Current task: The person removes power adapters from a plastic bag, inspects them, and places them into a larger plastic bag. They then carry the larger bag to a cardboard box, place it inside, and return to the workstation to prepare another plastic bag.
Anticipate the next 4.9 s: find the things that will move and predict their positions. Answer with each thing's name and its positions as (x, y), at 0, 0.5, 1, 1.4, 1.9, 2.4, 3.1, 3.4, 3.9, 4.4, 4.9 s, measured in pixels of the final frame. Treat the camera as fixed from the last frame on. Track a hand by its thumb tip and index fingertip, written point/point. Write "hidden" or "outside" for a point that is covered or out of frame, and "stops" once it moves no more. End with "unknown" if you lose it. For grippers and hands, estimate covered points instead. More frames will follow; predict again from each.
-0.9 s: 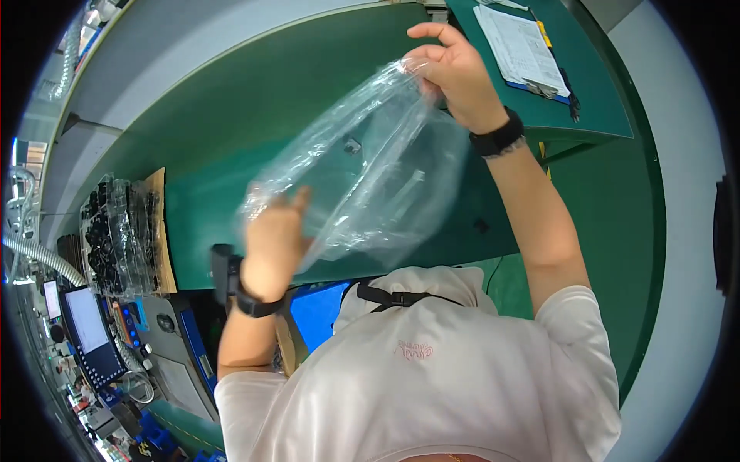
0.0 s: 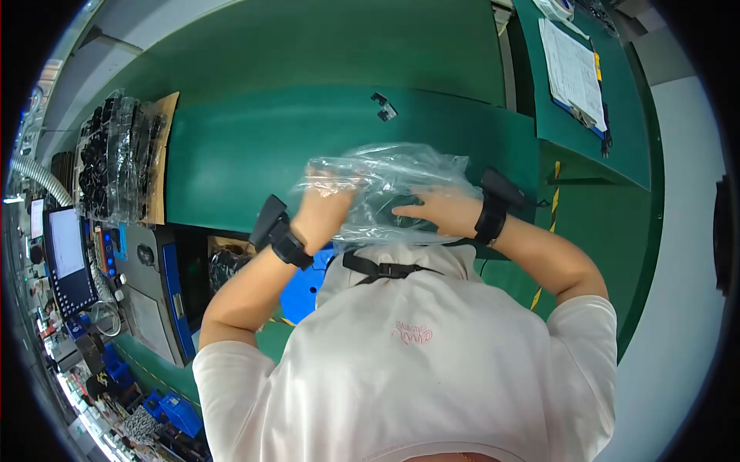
empty clear plastic bag: (391, 194) (401, 200) (409, 198) (395, 181) (398, 186) (410, 167) (422, 179) (418, 174) (418, 174) (329, 152) (341, 150)
left hand: (347, 212)/(359, 178) (370, 227)/(381, 191) (378, 199)/(376, 181) (377, 184)/(384, 159) (380, 220)/(364, 166) (400, 192)/(402, 169) (255, 162)/(244, 148) (213, 184)/(201, 174) (212, 188)/(201, 178) (201, 199)/(189, 191) (189, 261)/(185, 259)
right hand: (431, 218)/(400, 210) (460, 205)/(431, 178) (454, 213)/(428, 189) (435, 198)/(416, 178) (452, 206)/(434, 165) (432, 188)/(424, 166) (470, 180)/(507, 174) (296, 191)/(307, 160) (352, 186)/(361, 163) (310, 198)/(302, 181) (344, 168)/(357, 151)

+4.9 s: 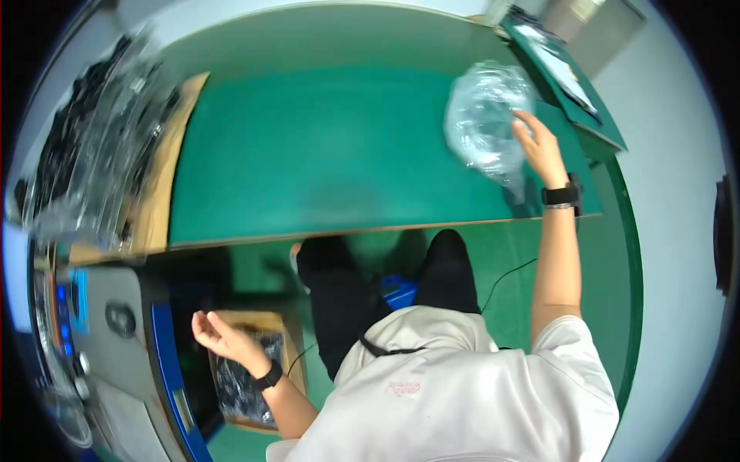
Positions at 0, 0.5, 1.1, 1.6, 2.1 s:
plastic bag of black power adapters: (246, 379) (246, 379) (242, 366) (226, 365) (224, 384)
left hand: (211, 316)/(199, 314) (277, 393)/(274, 405) (281, 320)/(274, 316) (253, 340)/(256, 341) (219, 427)/(227, 425)
right hand: (517, 123)/(518, 113) (495, 83)/(493, 75) (509, 82)/(503, 72) (504, 89)/(502, 82) (489, 91)/(491, 84)

